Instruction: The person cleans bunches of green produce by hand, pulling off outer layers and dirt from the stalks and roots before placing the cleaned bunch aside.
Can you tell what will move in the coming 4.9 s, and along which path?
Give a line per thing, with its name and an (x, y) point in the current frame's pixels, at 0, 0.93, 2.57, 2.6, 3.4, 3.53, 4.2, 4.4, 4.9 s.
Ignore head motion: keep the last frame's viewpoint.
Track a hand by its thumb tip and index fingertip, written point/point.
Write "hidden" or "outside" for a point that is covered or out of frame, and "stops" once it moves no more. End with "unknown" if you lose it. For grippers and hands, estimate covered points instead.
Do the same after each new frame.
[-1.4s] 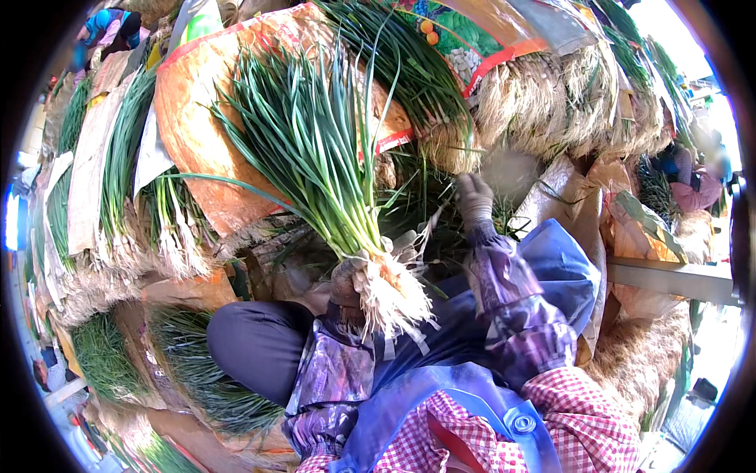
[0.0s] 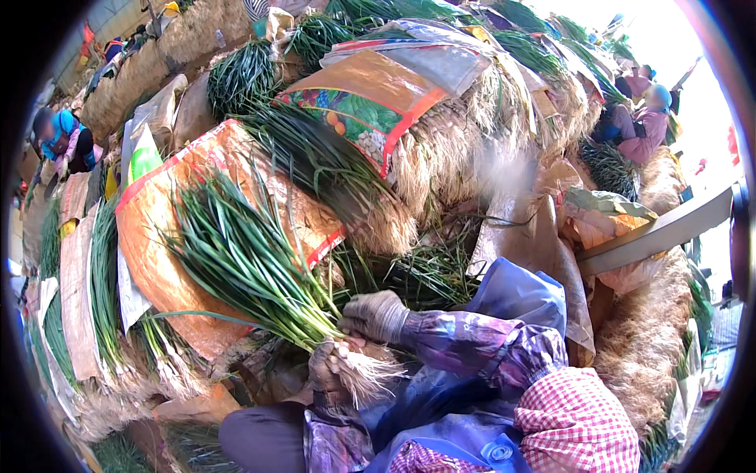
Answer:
large bunch of green onions: (278, 290) (273, 314) (270, 303) (271, 301) (268, 302) (272, 293) (275, 307) (281, 301) (280, 301)
single green onion stalk: (295, 260) (307, 291) (306, 276) (308, 273) hidden hidden hidden hidden hidden
left hand: (327, 340)/(343, 341) (318, 363)/(327, 337) (306, 349)/(327, 325) (306, 347)/(327, 323) (308, 346)/(321, 318) (313, 341)/(327, 314) (306, 357)/(329, 335) (318, 348)/(343, 329) (318, 348)/(343, 330)
right hand: (346, 318)/(347, 313) (381, 308)/(382, 302) (336, 292)/(332, 298) (334, 283)/(325, 294) (349, 239)/(362, 230) (348, 233)/(359, 225) (331, 318)/(326, 326) (359, 260)/(360, 265) (323, 291)/(331, 287)

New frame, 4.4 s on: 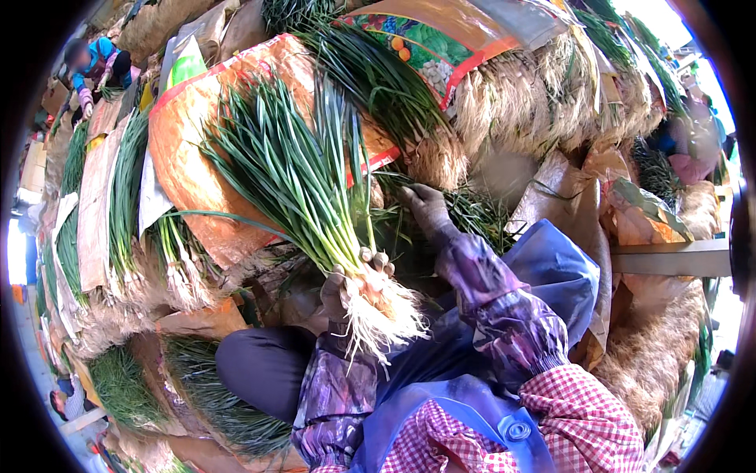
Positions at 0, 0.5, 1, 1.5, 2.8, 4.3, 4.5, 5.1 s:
single green onion stalk: hidden hidden hidden hidden hidden (411, 175) (410, 196) (388, 213)
left hand: (341, 270)/(371, 254) (341, 270)/(370, 255) (332, 276)/(361, 256) (352, 266)/(380, 254) (336, 277)/(367, 259) (348, 268)/(377, 249) (356, 273)/(382, 260) (337, 277)/(369, 259)
right hand: (398, 187)/(398, 192) (354, 214)/(363, 211) (408, 180)/(417, 171) (389, 247)/(389, 242) (420, 135)/(427, 132) (390, 219)/(392, 218) (400, 241)/(399, 239) (387, 265)/(368, 237)

